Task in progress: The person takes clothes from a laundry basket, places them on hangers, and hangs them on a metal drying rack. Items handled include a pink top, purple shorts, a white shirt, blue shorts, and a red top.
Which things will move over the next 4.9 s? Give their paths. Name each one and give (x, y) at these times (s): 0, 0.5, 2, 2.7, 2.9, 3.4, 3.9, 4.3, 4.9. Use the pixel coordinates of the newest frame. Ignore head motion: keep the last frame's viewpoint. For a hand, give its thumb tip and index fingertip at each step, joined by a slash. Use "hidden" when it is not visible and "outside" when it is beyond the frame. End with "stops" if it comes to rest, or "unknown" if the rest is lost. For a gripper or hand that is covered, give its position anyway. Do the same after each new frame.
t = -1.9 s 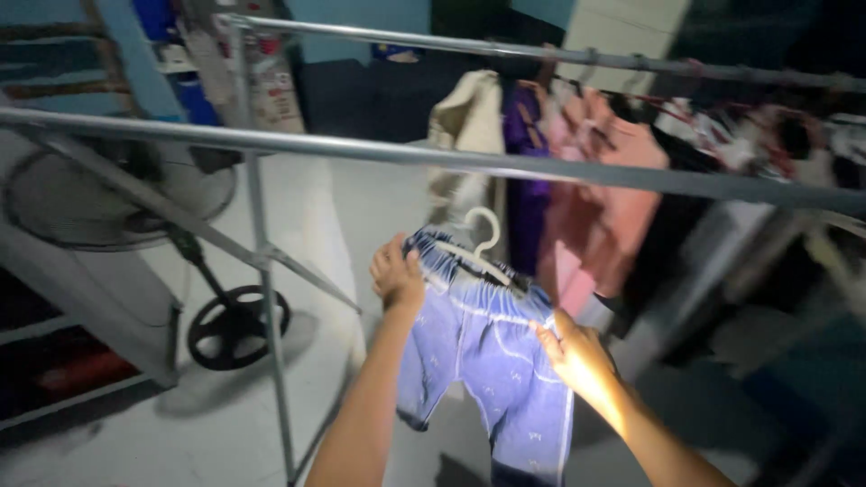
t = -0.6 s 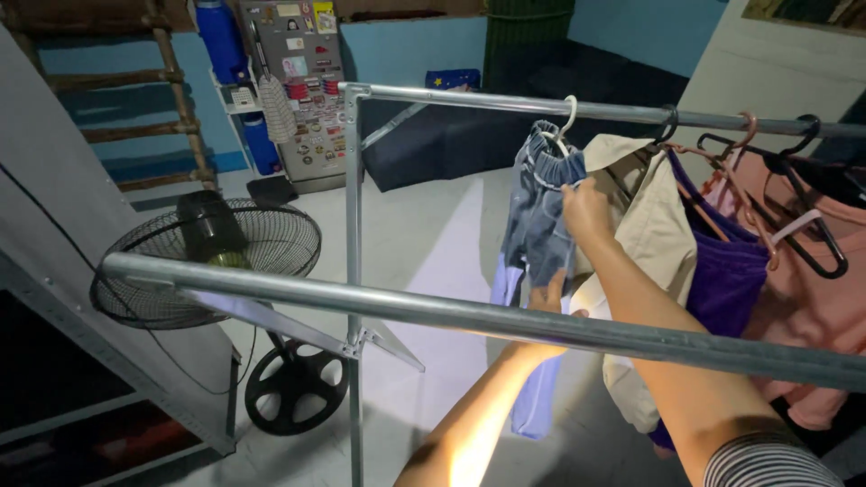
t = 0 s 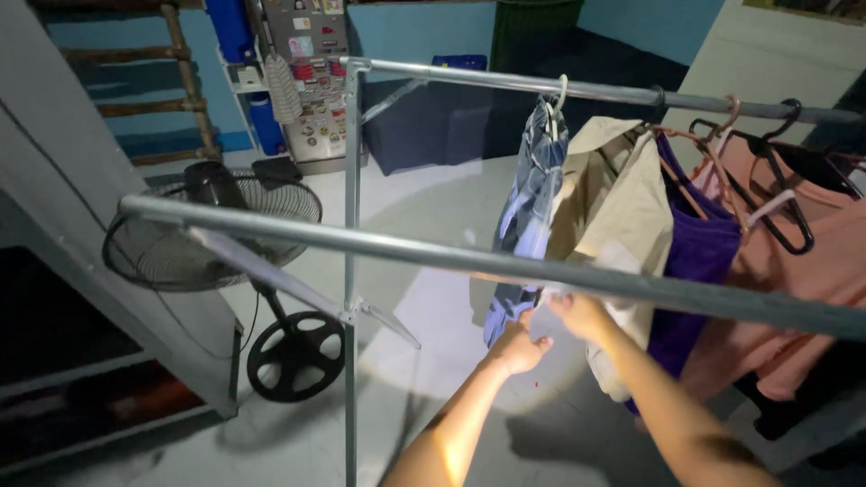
left hand: (549, 340)/(528, 305) (562, 424)/(525, 385) outside outside outside outside outside outside outside
right hand: (550, 300)/(561, 279) (567, 425)/(570, 398) outside outside outside unknown

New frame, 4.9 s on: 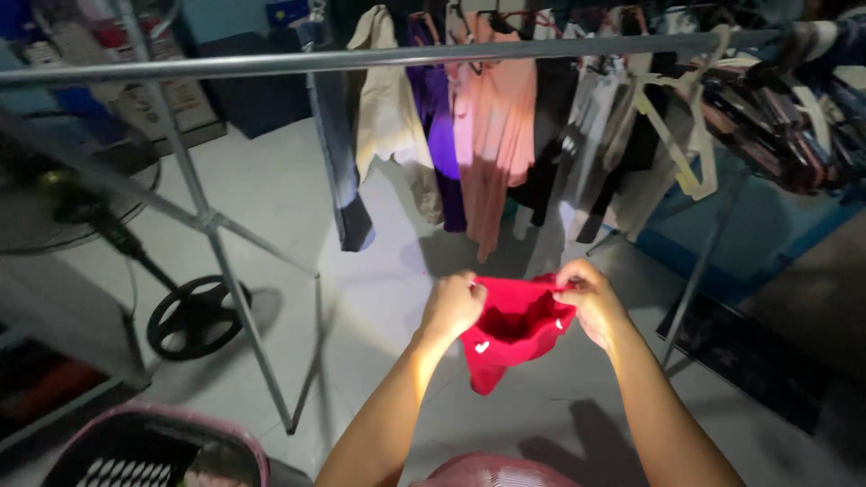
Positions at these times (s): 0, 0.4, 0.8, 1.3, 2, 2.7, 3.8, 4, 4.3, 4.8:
red pants: (511, 325) (499, 329) (522, 292) (511, 342) (562, 298) (606, 284) (633, 268) (626, 274) (635, 287) (655, 309)
white plastic hanger: hidden hidden hidden hidden hidden (835, 104) outside outside (807, 315) (709, 300)
left hand: (487, 293)/(480, 292) (472, 259)/(473, 255) (453, 219)/(457, 196) (465, 280)/(476, 270) (519, 257)/(536, 245) (634, 242)/(648, 228) (650, 229)/(665, 211) (642, 237)/(660, 222) (642, 254)/(668, 240) (680, 275)/(708, 266)
right hand: (557, 296)/(557, 280) (559, 325)/(560, 294) (622, 249)/(614, 244) (591, 355)/(578, 359) (644, 305)/(624, 294) (824, 170)/(830, 152) outside outside outside (762, 347)/(765, 342)

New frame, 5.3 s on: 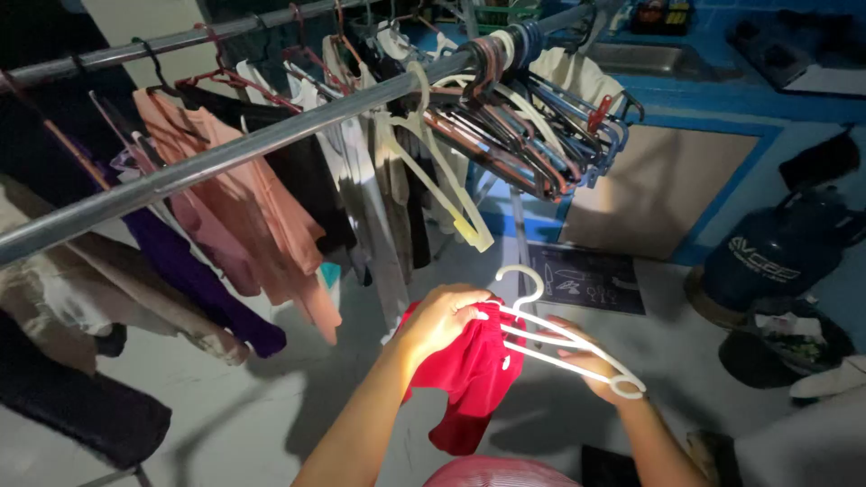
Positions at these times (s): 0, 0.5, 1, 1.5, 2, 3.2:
red pants: (471, 372) (457, 370) (436, 362) (442, 358) (437, 348) (338, 383)
white plastic hanger: (534, 331) (452, 307) (424, 315) (427, 297) (431, 296) (314, 327)
left hand: (475, 311)/(487, 296) (401, 311)/(410, 294) (380, 324)/(388, 307) (374, 313)/(374, 297) (371, 317)/(373, 307) (256, 378)/(233, 366)
right hand: (560, 356)/(548, 328) (536, 352)/(527, 333) (516, 333)/(513, 321) (498, 303)/(499, 285) (493, 306)/(495, 282) (406, 306)/(407, 296)

